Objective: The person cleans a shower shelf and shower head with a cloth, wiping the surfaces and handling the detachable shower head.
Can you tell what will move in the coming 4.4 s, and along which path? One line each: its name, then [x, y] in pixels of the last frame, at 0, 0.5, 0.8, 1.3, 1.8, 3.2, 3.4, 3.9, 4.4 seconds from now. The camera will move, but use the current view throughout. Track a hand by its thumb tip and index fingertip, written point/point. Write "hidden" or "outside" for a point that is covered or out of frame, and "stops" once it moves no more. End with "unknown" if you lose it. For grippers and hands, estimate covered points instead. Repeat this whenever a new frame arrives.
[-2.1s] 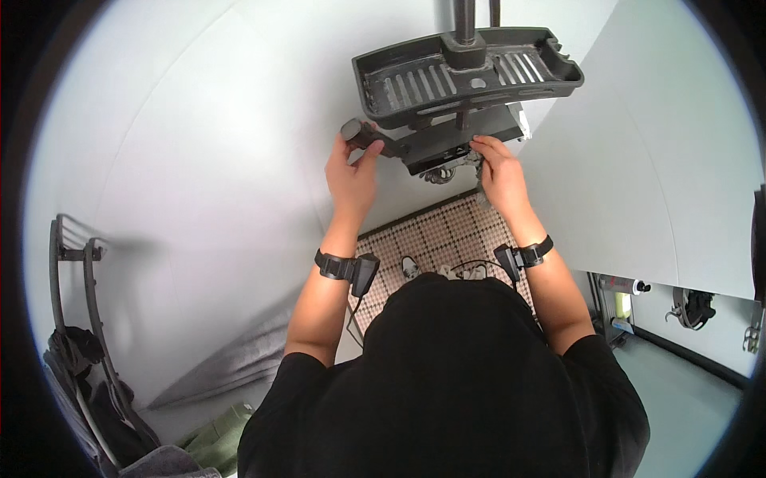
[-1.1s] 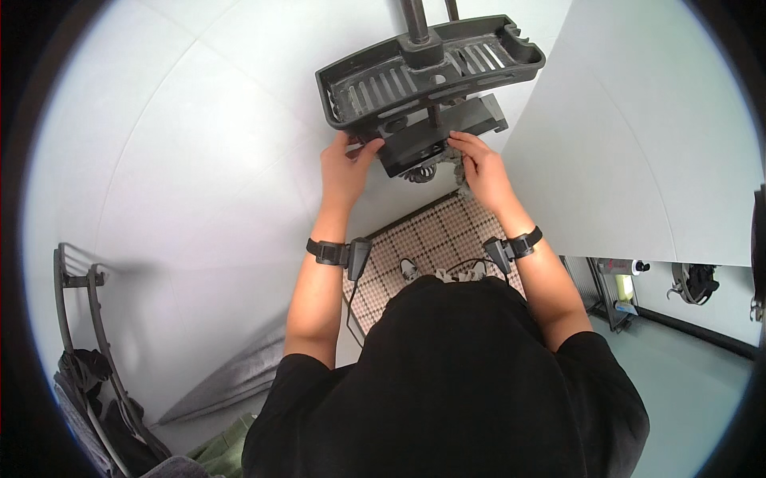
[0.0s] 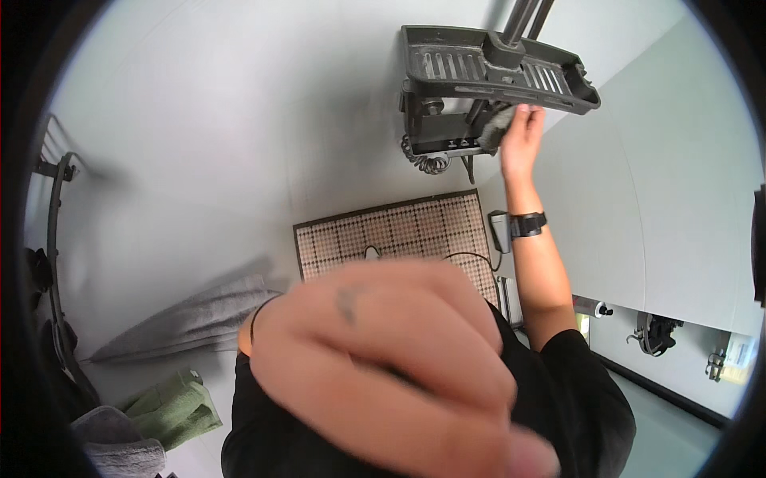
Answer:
gray-green cleaning cloth: [497, 125] [460, 124] [462, 125] [466, 131] [459, 132] [452, 119] [450, 121] [460, 81] [452, 116]
left hand: [462, 407]/[460, 384] [489, 460]/[498, 459] [448, 313]/[469, 324] [397, 185]/[418, 157] [403, 183]/[418, 153] [396, 192]/[413, 152] [395, 191]/[411, 152] stops
right hand: [510, 105]/[511, 103] [476, 104]/[493, 105] [480, 109]/[487, 108] [483, 109]/[486, 109] [480, 116]/[487, 110] [464, 125]/[469, 116] [465, 130]/[469, 123] [454, 82]/[469, 57] [461, 124]/[466, 114]

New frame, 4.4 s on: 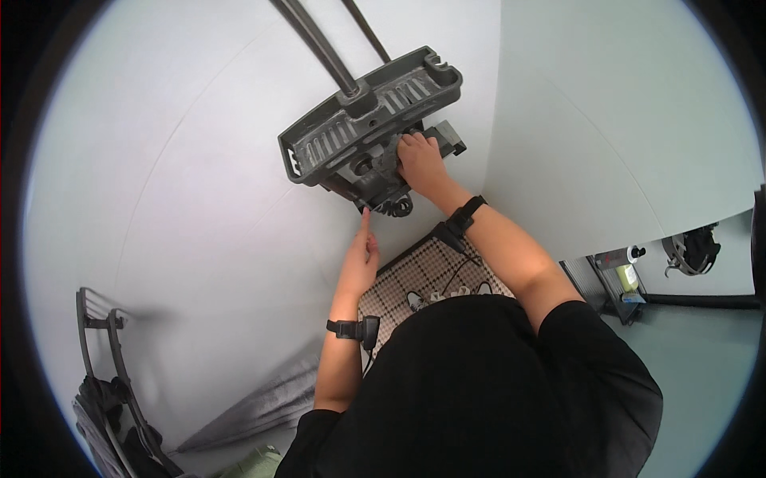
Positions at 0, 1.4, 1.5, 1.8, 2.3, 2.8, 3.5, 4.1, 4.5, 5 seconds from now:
gray-green cleaning cloth: [389, 160] [449, 65] [403, 65] [378, 67] [371, 86] [355, 98] [363, 98] [384, 94] [425, 38] [396, 95]
left hand: [374, 247]/[364, 211] [345, 175]/[292, 137] stops
right hand: [400, 162]/[399, 151] [458, 73]/[453, 67] [406, 76]/[412, 70] [380, 83]/[387, 72] [383, 86]/[384, 77] [380, 92]/[387, 87] [379, 92]/[385, 86] [394, 84]/[390, 78] [438, 41]/[429, 30] [415, 95]/[406, 96]

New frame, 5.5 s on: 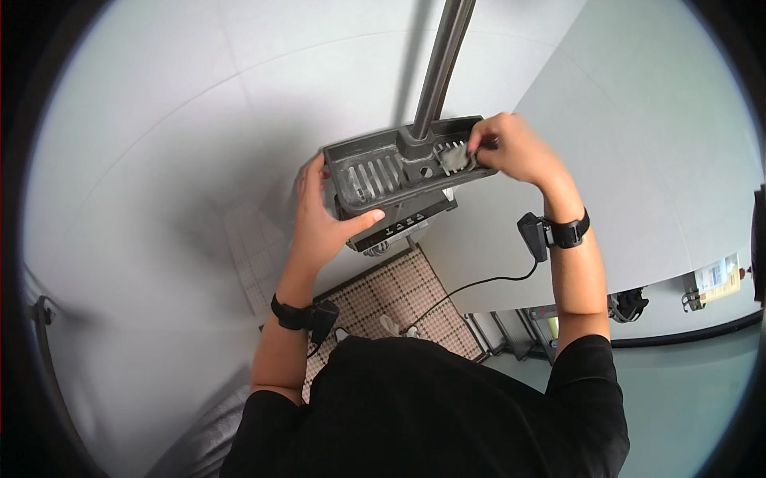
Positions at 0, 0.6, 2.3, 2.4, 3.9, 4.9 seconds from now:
gray-green cleaning cloth: [456, 157] [451, 149] [444, 152] [443, 154] [389, 187] [372, 186]
right hand: [480, 148]/[472, 143] [487, 148]/[473, 146] [449, 154]/[449, 144] [449, 156]/[449, 147] [424, 172]/[406, 177] [394, 183]/[377, 191]

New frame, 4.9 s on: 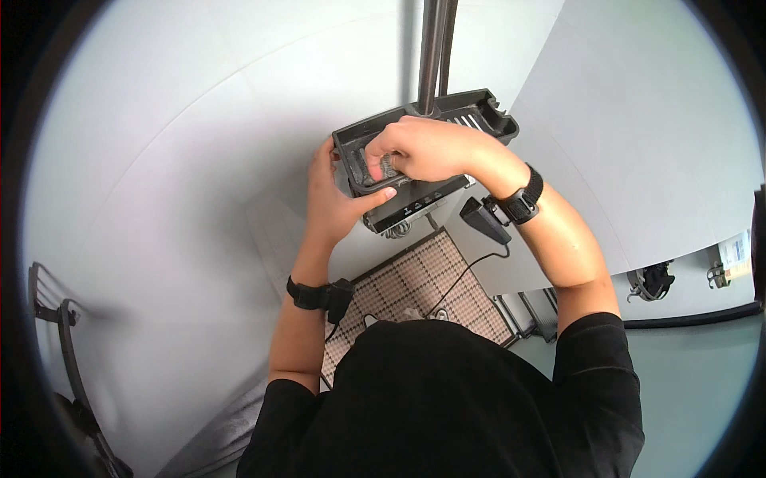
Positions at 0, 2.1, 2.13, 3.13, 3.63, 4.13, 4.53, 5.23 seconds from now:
gray-green cleaning cloth: [383, 166] [463, 154] [449, 163] [533, 125] [357, 157] [394, 148] [367, 157] [378, 165]
left hand: [389, 188]/[343, 137] [388, 194]/[333, 149] [387, 194]/[333, 149] [388, 193]/[334, 148] [397, 196]/[336, 148] stops
right hand: [404, 161]/[388, 171] [480, 171]/[484, 152] [465, 177]/[468, 159] [537, 133]/[547, 120] [395, 156]/[369, 142] [423, 137]/[404, 128] [394, 163]/[374, 155] [392, 162]/[380, 156]

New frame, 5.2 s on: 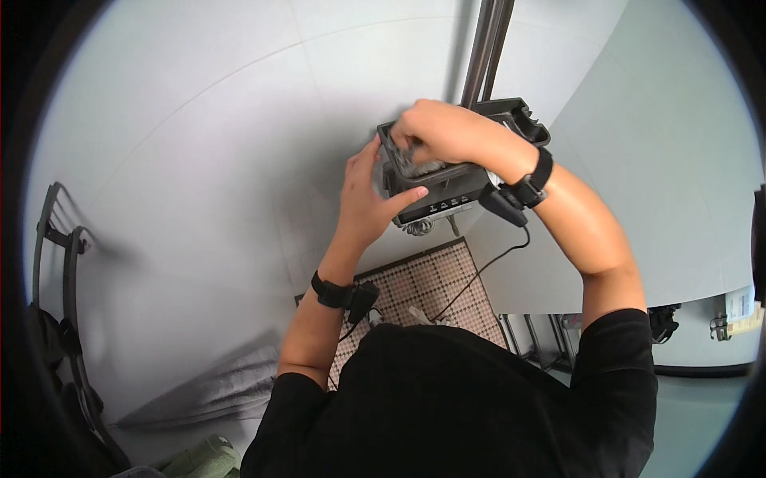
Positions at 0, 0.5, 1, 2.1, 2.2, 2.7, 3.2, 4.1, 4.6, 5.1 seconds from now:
gray-green cleaning cloth: [410, 158] [399, 150] [405, 162] [404, 153] [403, 156] [406, 154] [391, 98] [391, 165] [385, 183] [457, 218]
left hand: [419, 191]/[377, 137] [417, 192]/[377, 138] [414, 191]/[374, 141] [411, 193]/[372, 138] [414, 192]/[374, 136] [414, 185]/[374, 134] [400, 199]/[350, 145] [383, 175]/[375, 157] [373, 194]/[368, 192] [435, 234]/[437, 207]
right hand: [424, 158]/[414, 150] [412, 150]/[406, 142] [424, 162]/[420, 155] [422, 147]/[420, 148] [424, 144]/[414, 144] [422, 151]/[401, 151] [405, 90]/[392, 83] [443, 186]/[439, 172] [532, 177]/[551, 155] [449, 252]/[461, 199]

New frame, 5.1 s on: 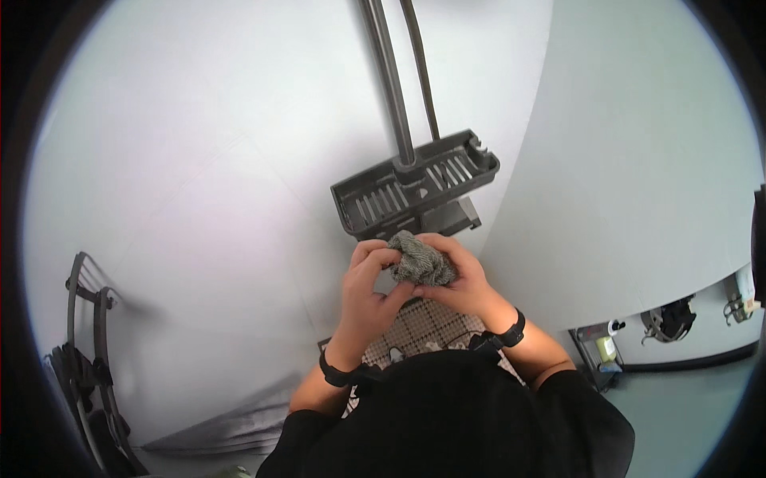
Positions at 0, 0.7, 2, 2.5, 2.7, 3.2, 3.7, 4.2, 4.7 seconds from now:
gray-green cleaning cloth: [419, 261] [384, 116] [394, 103] [409, 152] [400, 104] [367, 5] [403, 145] [522, 218] [556, 243]
left hand: [402, 277]/[397, 253] [361, 261]/[344, 245] [362, 275]/[358, 262] [368, 260]/[363, 249] [366, 260]/[361, 249] [358, 261]/[360, 256] [306, 235]/[303, 211] unknown
right hand: [416, 293]/[417, 243] [406, 109]/[422, 104] [388, 91]/[404, 89] [406, 149]/[425, 139] [416, 90]/[424, 73] outside [412, 140]/[422, 124] [540, 221]/[546, 204] [570, 246]/[576, 232]

